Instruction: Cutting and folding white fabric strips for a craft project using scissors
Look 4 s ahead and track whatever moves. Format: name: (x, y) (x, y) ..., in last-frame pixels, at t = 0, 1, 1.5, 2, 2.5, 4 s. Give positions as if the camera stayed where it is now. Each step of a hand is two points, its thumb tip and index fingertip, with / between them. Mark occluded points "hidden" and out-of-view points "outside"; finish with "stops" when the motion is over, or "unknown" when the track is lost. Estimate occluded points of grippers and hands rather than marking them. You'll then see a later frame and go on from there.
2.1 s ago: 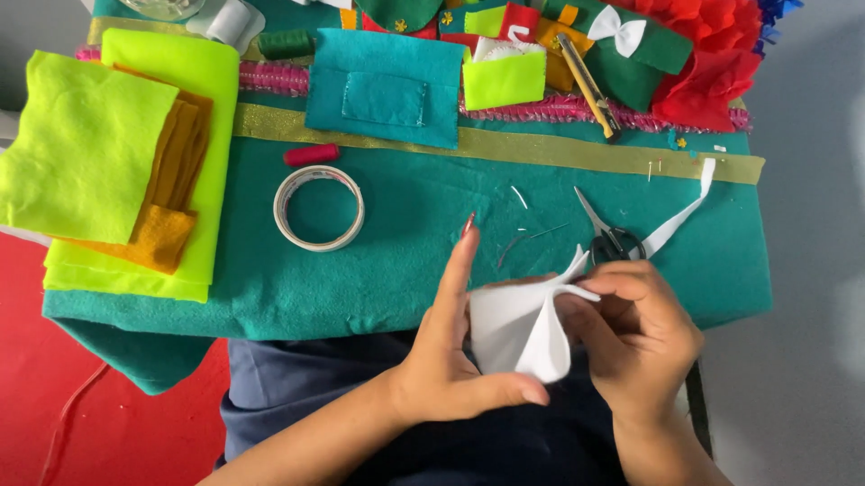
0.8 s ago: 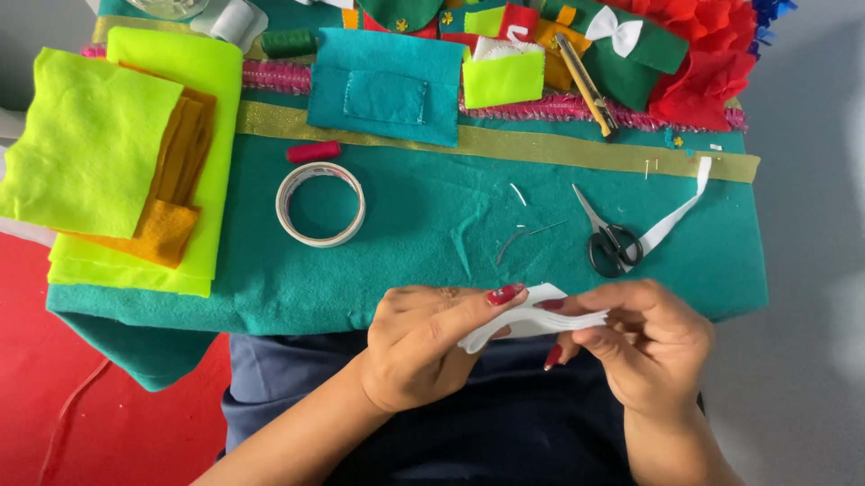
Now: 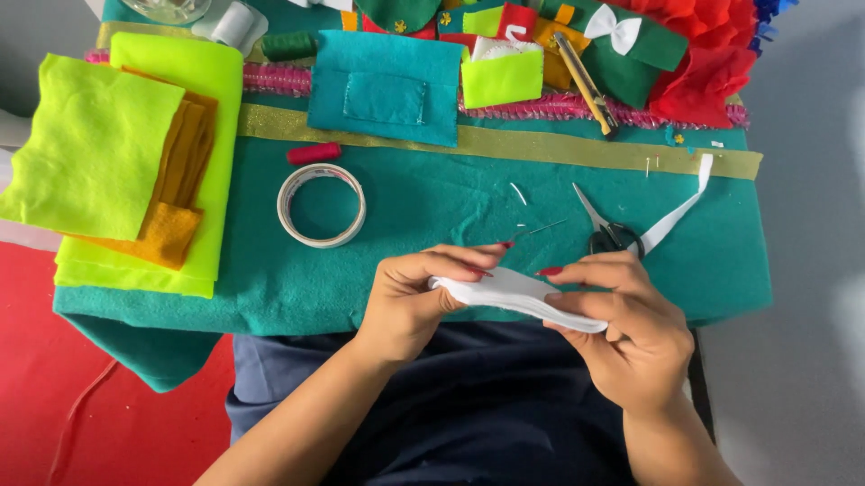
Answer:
white felt strip: (515, 296) (480, 251) (488, 261) (485, 265) (483, 256) (490, 267)
left hand: (470, 295)/(476, 276) (473, 290)/(450, 194) (456, 258)/(468, 223) (462, 254)/(468, 243) (473, 261)/(466, 233) (481, 283)/(474, 256)
right hand: (544, 314)/(555, 296) (523, 250)/(526, 253) (515, 262)/(541, 250) (516, 267)/(532, 265) (521, 266)/(539, 258) (526, 271)/(517, 278)

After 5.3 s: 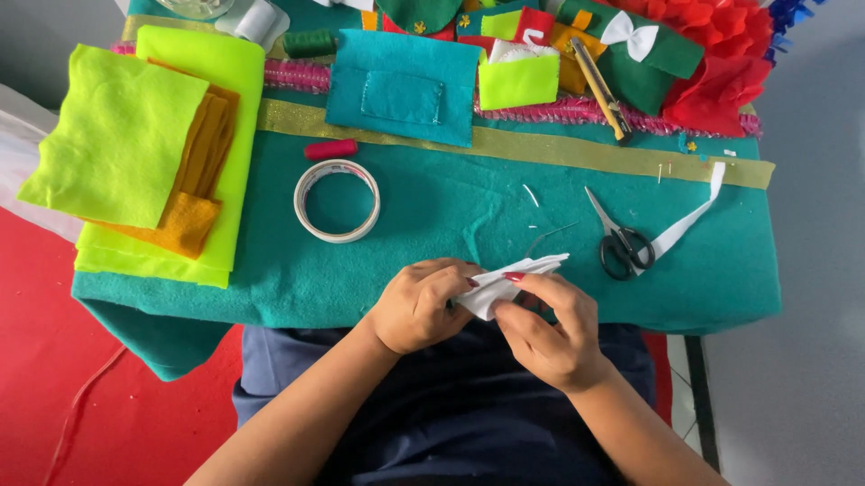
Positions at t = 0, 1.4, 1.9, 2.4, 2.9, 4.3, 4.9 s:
white felt strip: (500, 285) (497, 240) (471, 240) (475, 248) stops
left hand: (491, 290)/(475, 285) (481, 205)/(466, 142) (452, 186)/(463, 176) (470, 209)/(469, 174) (517, 264)/(524, 227) (419, 326)/(436, 332) (450, 323)/(467, 346)
right hand: (496, 298)/(488, 303) (491, 341)/(500, 364) (566, 230)/(566, 231) (531, 204)/(540, 207) (526, 229)/(539, 230) (575, 233)/(568, 231) (577, 238)/(579, 241)

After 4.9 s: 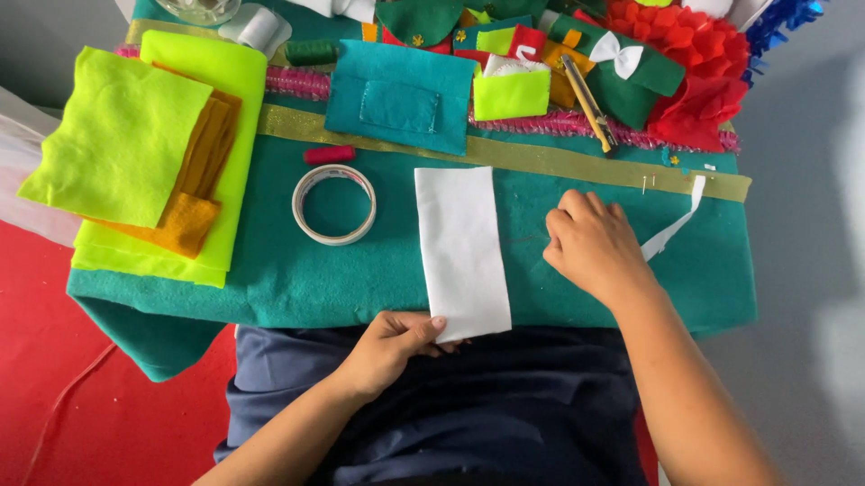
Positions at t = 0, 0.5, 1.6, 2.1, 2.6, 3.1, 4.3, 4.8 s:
sewing needle with dark thread: (539, 248) (539, 255) (541, 271) (536, 263) (533, 261) (525, 313) (508, 260) (497, 250)
left hand: (443, 320)/(459, 343) (457, 337)/(456, 341) (450, 324)/(446, 351) (455, 326)/(438, 350) (430, 331)/(416, 346) (512, 355)/(501, 266) (495, 262)/(491, 290) (477, 258)/(470, 280)
right hand: (565, 241)/(567, 244) (554, 252)/(562, 259) (582, 282)/(569, 280) (545, 283)/(550, 282) (547, 280)/(552, 285) (539, 303)/(539, 320) (520, 259)/(511, 250) (504, 245)/(508, 254)

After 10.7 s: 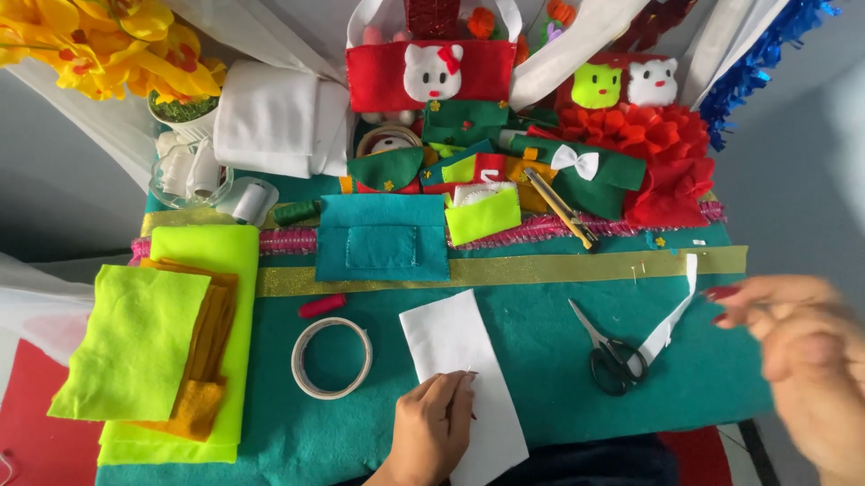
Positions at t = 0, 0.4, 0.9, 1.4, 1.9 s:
sewing needle with dark thread: (472, 409) (445, 350) (399, 331) (401, 338) (383, 308)
red thread spool: (322, 306) (322, 306) (322, 306) (337, 304) (442, 333)
left hand: (468, 383)/(472, 385) (444, 356)/(464, 366) (397, 334)/(418, 352) (400, 343)/(412, 359) (449, 358)/(399, 307)
right hand: (798, 336)/(775, 378) (566, 363)/(557, 339) (384, 302)/(375, 295) (347, 304)/(339, 290) (444, 340)/(450, 324)

